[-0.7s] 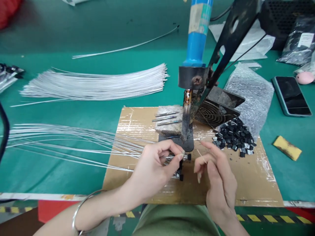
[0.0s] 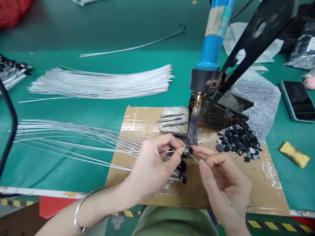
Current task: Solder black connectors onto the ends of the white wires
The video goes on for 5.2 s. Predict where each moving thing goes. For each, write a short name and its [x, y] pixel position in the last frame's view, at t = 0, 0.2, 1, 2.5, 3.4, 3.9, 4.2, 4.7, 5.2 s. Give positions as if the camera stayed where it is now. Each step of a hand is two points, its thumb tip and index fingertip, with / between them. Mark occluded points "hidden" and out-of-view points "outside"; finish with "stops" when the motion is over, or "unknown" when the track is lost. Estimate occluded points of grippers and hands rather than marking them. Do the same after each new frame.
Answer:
thin solder wire: [216, 184] [215, 183] [216, 179] [217, 180] [216, 181] [215, 181] [214, 181] [213, 183] [207, 185]
right hand: [203, 161]/[204, 173] [202, 160]/[204, 172] [201, 157]/[204, 167] [200, 157]/[204, 168] [198, 158]/[202, 168] [198, 159]/[201, 168] [198, 159]/[201, 168] [197, 160]/[199, 167] [193, 163]/[196, 167]

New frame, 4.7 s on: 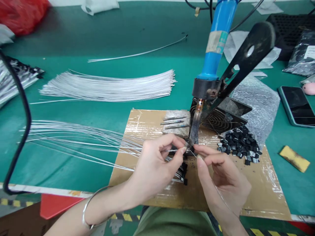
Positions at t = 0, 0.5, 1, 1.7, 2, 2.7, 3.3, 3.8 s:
thin solder wire: [213, 183] [208, 185] [208, 185] [204, 185] [204, 185] [205, 185] [206, 185] [209, 187]
right hand: [198, 161]/[200, 168] [194, 165]/[197, 168] [195, 164]/[198, 168] [195, 160]/[195, 166] [196, 160]/[196, 165] [195, 160]/[195, 164] [194, 159]/[195, 163] [196, 163]/[198, 167]

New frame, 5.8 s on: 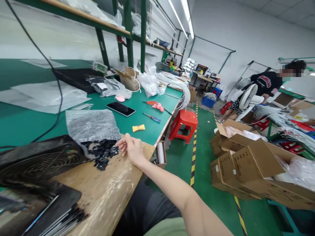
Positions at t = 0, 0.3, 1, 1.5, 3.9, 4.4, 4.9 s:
right hand: [120, 136]/[120, 139] [121, 135]/[119, 147] [123, 146]/[125, 156] [119, 148]/[122, 157] unknown

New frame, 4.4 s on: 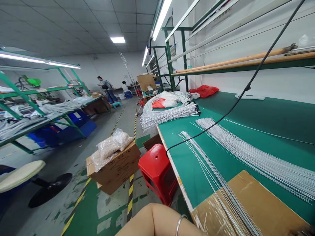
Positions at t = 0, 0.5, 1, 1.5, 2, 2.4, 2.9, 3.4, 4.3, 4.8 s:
pair of white wires: hidden [218, 188] [232, 197] [231, 202] [228, 200] [236, 201] [238, 201] [241, 204] [243, 209] [245, 216]

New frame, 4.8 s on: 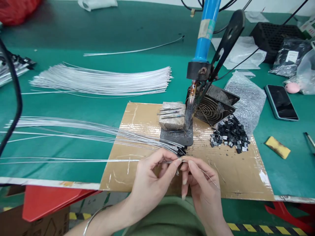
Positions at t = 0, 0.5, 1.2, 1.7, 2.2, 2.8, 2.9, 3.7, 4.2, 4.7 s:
thin solder wire: [204, 172] [205, 173] [207, 173] [204, 174] [229, 171] [240, 169] [242, 169] [213, 165] [210, 166] [229, 184]
pair of white wires: [94, 161] [95, 160] [96, 154] [97, 161] [96, 161] [98, 152] [99, 150] [105, 141] stops
small black connector: hidden hidden hidden hidden [213, 140] [215, 141] [215, 141] [188, 152] [186, 154] [204, 154]
left hand: [178, 160]/[179, 168] [178, 161]/[178, 168] [177, 161]/[178, 169] [178, 161]/[178, 167] [176, 161]/[180, 165] [177, 158]/[179, 164] [176, 157]/[178, 163] [182, 154]/[181, 159] [183, 153]/[181, 159] [180, 152]/[177, 157]
right hand: [190, 163]/[183, 161] [186, 164]/[182, 164] [188, 165]/[183, 168] [189, 165]/[182, 165] [213, 144]/[212, 144] [219, 143]/[215, 145] [218, 143]/[214, 145] [191, 150]/[189, 153] [188, 151]/[185, 154] [207, 157]/[205, 154]

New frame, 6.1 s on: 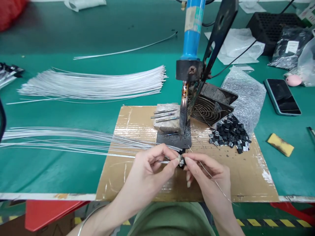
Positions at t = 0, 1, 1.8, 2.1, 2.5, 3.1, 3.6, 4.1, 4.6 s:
thin solder wire: [210, 174] [209, 176] [209, 166] stops
pair of white wires: [92, 153] [94, 142] [94, 133] [93, 133] stops
small black connector: [183, 161] [180, 149] [182, 139] stops
left hand: [179, 159]/[178, 165] [177, 148]/[176, 153] [175, 137]/[175, 140] [176, 136]/[176, 140] [175, 136]/[175, 140] [174, 137]/[176, 141] stops
right hand: [187, 158]/[181, 159] [195, 158]/[196, 169] [193, 149]/[196, 161] [193, 148]/[196, 162] [193, 148]/[196, 161] [194, 148]/[197, 161] [193, 148]/[196, 161] stops

